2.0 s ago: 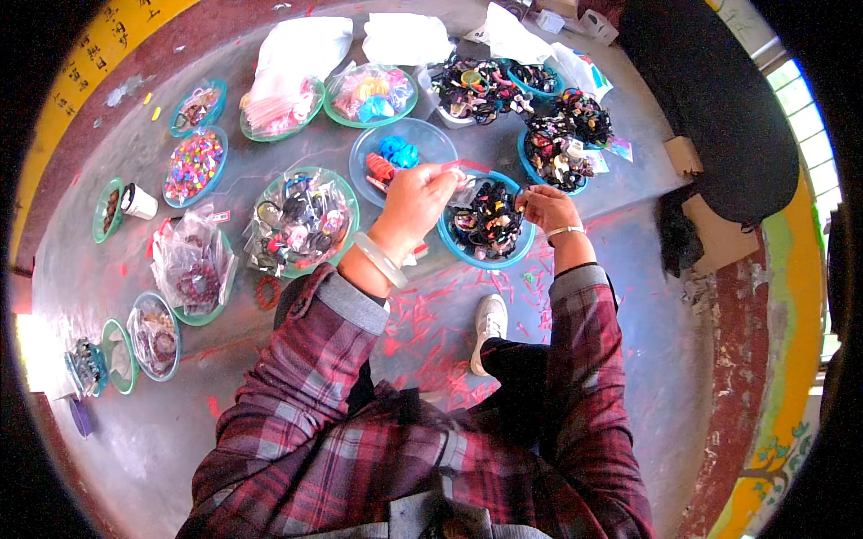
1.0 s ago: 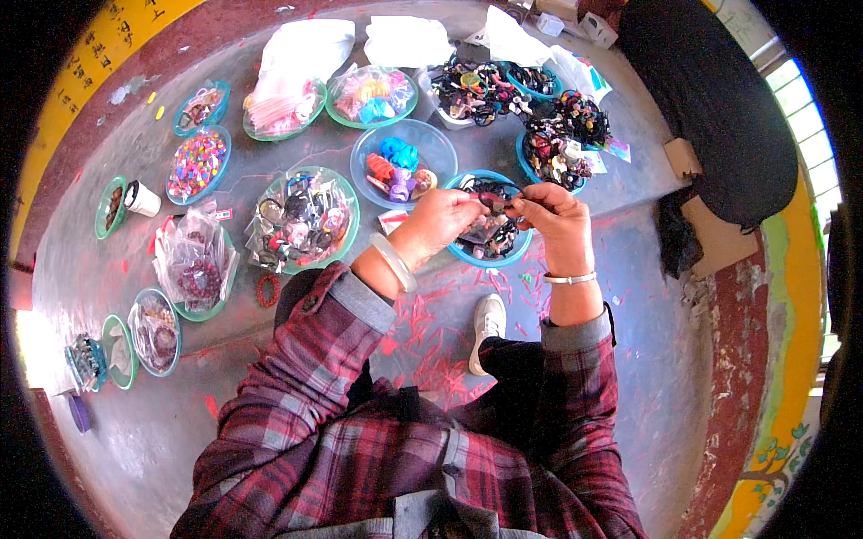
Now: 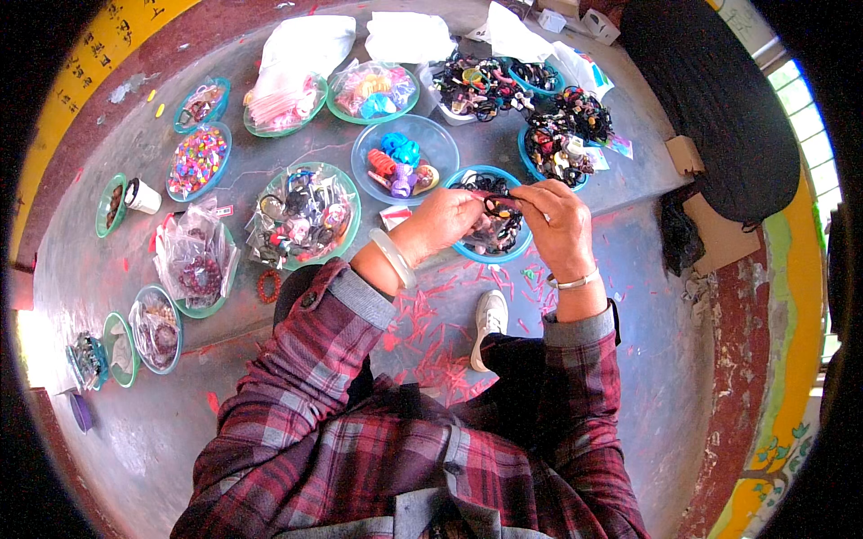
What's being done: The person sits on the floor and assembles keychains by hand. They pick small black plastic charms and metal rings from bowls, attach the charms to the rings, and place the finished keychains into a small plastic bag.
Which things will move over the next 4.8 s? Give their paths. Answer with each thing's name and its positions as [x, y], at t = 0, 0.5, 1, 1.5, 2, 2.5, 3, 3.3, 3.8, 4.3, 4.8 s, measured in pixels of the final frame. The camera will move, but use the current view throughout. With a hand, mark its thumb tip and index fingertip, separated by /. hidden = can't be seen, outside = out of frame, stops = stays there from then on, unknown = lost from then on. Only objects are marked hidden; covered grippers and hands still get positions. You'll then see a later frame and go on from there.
black hair tie with charm: [499, 209] [493, 213] [496, 213] [490, 220] [492, 213] [493, 215] [488, 224] [495, 226] [494, 229] stops
thin red peel-off strip: [479, 195] [487, 194] [496, 193] [491, 197] [492, 192] [492, 189] [491, 194] [493, 194] [502, 181] [494, 179] [504, 199]
left hand: [481, 203]/[492, 213] [489, 210]/[492, 213] [480, 194]/[497, 203] [477, 199]/[494, 203] [477, 195]/[493, 202] [481, 196]/[501, 198] [486, 200]/[505, 199] [480, 188]/[503, 198] [489, 195]/[501, 196] [476, 188]/[489, 183] [485, 194]/[504, 197]
right hand: [526, 204]/[521, 191] [514, 211]/[508, 202] [550, 414]/[457, 392] outside [520, 489]/[477, 479] [524, 218]/[515, 192] [509, 230]/[503, 206] [522, 209]/[528, 189] [513, 205]/[508, 206] [507, 206]/[500, 205] [528, 198]/[522, 201]

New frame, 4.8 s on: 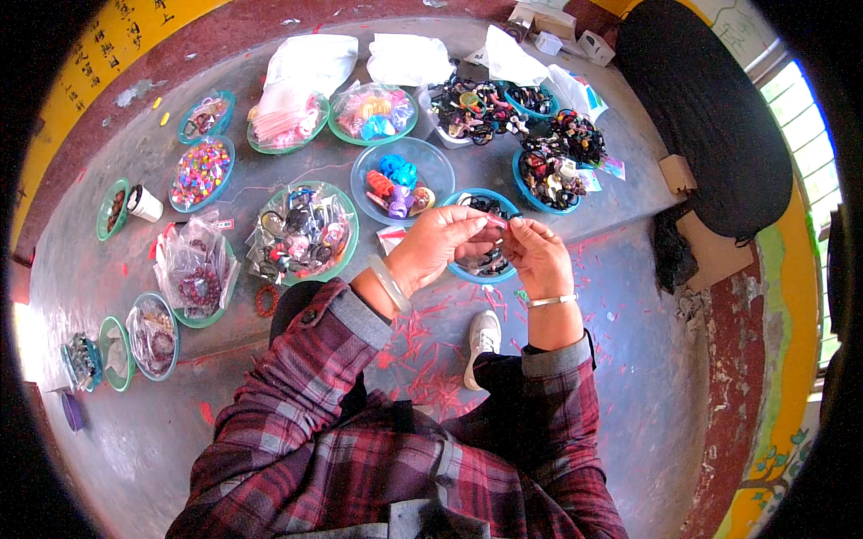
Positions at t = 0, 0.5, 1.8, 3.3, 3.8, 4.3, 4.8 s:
left hand: [478, 218]/[496, 221] [477, 217]/[493, 220] [487, 241]/[499, 224] [486, 224]/[486, 223] [487, 236]/[493, 219] [490, 241]/[497, 222] [488, 228]/[492, 224]
right hand: [519, 221]/[513, 224] [519, 221]/[521, 217] [501, 231]/[501, 230] [499, 234]/[498, 223] [501, 231]/[501, 224] stops

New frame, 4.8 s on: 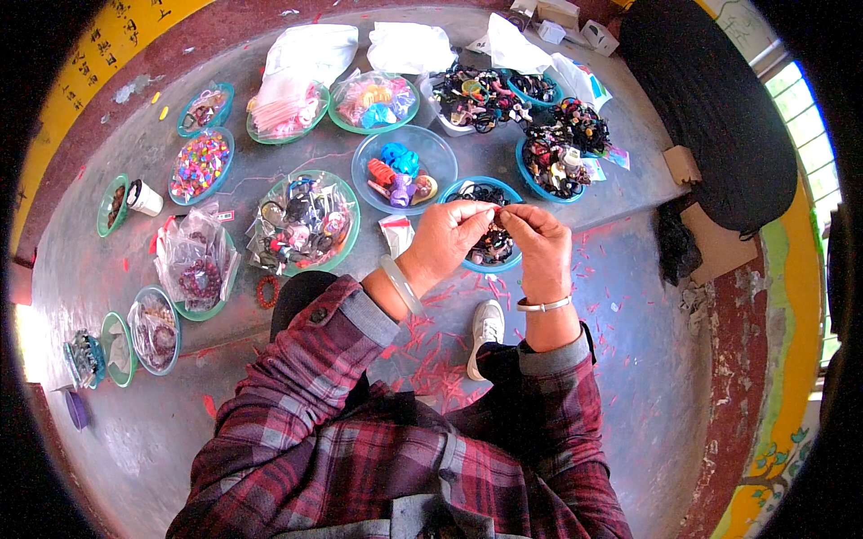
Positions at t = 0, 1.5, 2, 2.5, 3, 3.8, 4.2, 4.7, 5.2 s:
small clear self-seal bag: [491, 230] [484, 231] [476, 220] hidden hidden [491, 232] [493, 231] [483, 229] [493, 233]
black hair tie with charm: [491, 243] [479, 239] [476, 228] hidden hidden [489, 240] [490, 239] [481, 240] [489, 246]
thin red peel-off strip: [498, 210] [508, 214] [562, 229] [580, 247] hidden hidden hidden hidden hidden
left hand: [491, 216]/[495, 211] [483, 206]/[495, 209] [465, 192]/[480, 198] unknown
right hand: [507, 217]/[504, 210] [531, 213]/[528, 209] [581, 227]/[579, 224] [583, 250]/[584, 245] [587, 266]/[592, 254] [629, 256]/[606, 246] [595, 282]/[595, 285] [558, 223]/[551, 215] [519, 227]/[516, 225]

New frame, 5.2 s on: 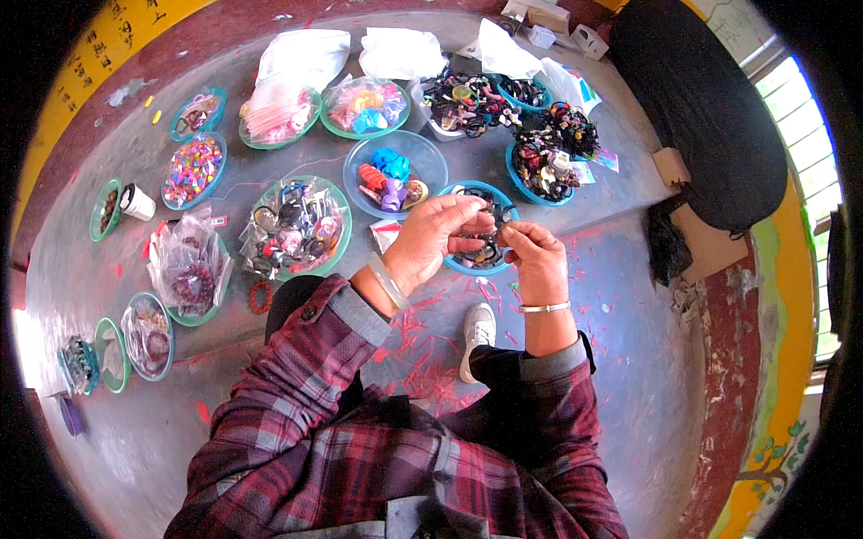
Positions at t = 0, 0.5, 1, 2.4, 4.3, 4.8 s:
small clear self-seal bag: [484, 236] [486, 249] [486, 251] [485, 247] [489, 245] [327, 199]
black hair tie with charm: [480, 249] [484, 261] [485, 263] [482, 256] [489, 257] [330, 206]
left hand: [471, 205]/[483, 207] [483, 221]/[488, 223] [476, 215]/[487, 217] [488, 225]/[492, 227] [490, 233]/[493, 232] [322, 182]/[330, 182]

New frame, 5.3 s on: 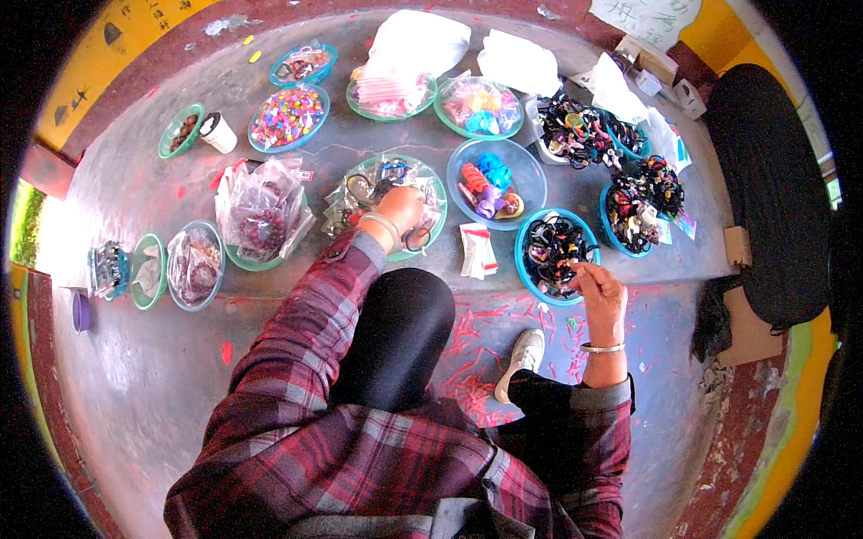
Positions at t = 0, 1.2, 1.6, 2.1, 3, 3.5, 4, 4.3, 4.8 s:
left hand: [420, 203]/[420, 201] [432, 257]/[434, 255] [392, 205]/[395, 201] [414, 201]/[412, 199] [419, 212]/[416, 210] [383, 246]/[386, 239] [401, 241]/[406, 228] [393, 241]/[397, 220] [390, 232]/[391, 227]
right hand: [582, 273]/[577, 265] [563, 285]/[558, 279] [561, 286]/[556, 282] [556, 286]/[553, 280] [554, 286]/[550, 282] [553, 288]/[550, 284] stops

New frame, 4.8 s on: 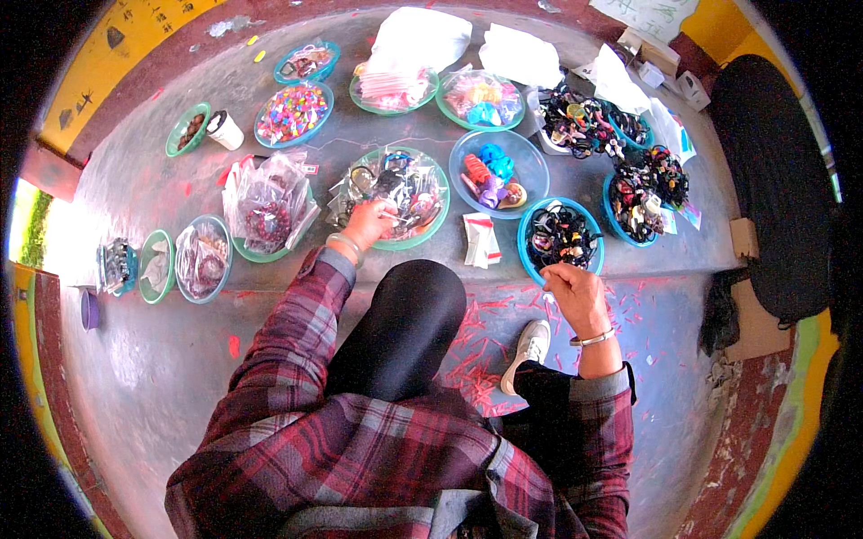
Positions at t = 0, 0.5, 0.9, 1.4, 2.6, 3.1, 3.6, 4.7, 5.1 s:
clear plastic bags with red strip: [479, 240] [479, 240] [479, 240] [479, 240] [533, 237] [562, 260] [561, 269] stops
left hand: [394, 223]/[395, 218] [398, 224]/[400, 218] [402, 213]/[401, 205] [509, 210]/[498, 205] [523, 248]/[528, 243] [565, 250]/[568, 245] [570, 255]/[577, 248] [565, 251]/[573, 251] [569, 258]/[577, 256]
right hand: [549, 275]/[547, 271] [550, 275]/[546, 273] [552, 276]/[549, 272] [579, 245]/[570, 242] [576, 249]/[571, 247] [582, 250]/[579, 252] [582, 249]/[581, 254] [581, 257]/[581, 252] [580, 251]/[584, 247]

